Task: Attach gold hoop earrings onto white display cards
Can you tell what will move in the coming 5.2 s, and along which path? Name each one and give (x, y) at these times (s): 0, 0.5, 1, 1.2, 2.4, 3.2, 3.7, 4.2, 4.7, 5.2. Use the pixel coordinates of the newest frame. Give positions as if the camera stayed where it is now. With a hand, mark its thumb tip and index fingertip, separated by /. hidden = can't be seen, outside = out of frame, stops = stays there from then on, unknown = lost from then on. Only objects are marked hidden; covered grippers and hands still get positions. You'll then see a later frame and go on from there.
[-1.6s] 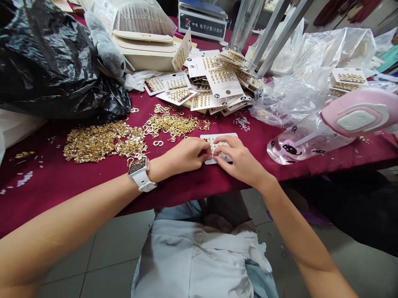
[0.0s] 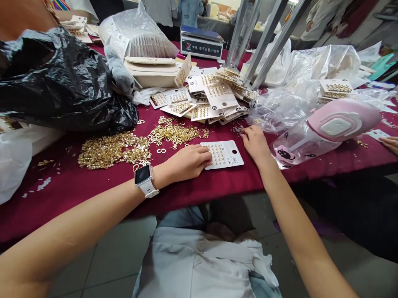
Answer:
left hand: (210, 162)/(207, 165) (214, 162)/(210, 163) (211, 157)/(208, 157) (213, 159)/(208, 158) (212, 161)/(209, 161) stops
right hand: (243, 135)/(238, 134) (242, 134)/(239, 134) (245, 129)/(244, 130) (241, 131)/(241, 131) (228, 148)/(232, 158) (220, 154)/(217, 159) (217, 152)/(216, 159) (219, 155)/(219, 156) (221, 154)/(217, 159) (221, 153)/(217, 159)

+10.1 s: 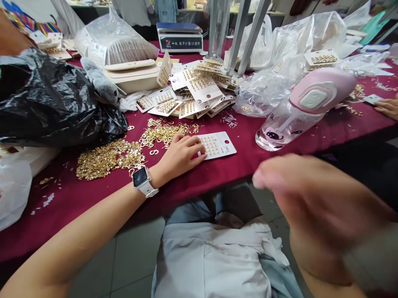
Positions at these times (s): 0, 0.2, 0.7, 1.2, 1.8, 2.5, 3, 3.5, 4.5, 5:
white earring display card: (216, 146) (215, 144) (216, 144) (222, 139) stops
left hand: (206, 154)/(202, 154) (205, 154)/(202, 155) (206, 153)/(202, 155) (218, 149)/(215, 152) stops
right hand: (263, 187)/(255, 191) (238, 139)/(234, 132) (241, 135)/(237, 138) (224, 145)/(221, 147) stops

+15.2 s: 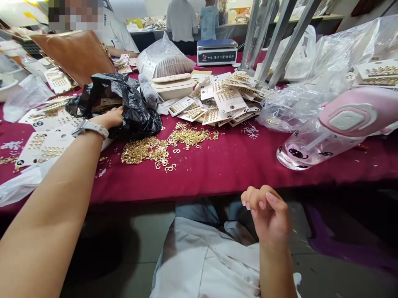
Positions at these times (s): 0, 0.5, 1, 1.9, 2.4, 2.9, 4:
white card filled with gold earrings: (180, 107) (180, 107) (180, 107) (181, 110) (184, 117) (186, 123) (186, 123)
right hand: (267, 193)/(263, 212) (258, 187)/(258, 203) (257, 183)/(256, 199) (255, 184)/(253, 199) (253, 185)/(251, 200) (250, 184)/(248, 199) (250, 182)/(247, 196)

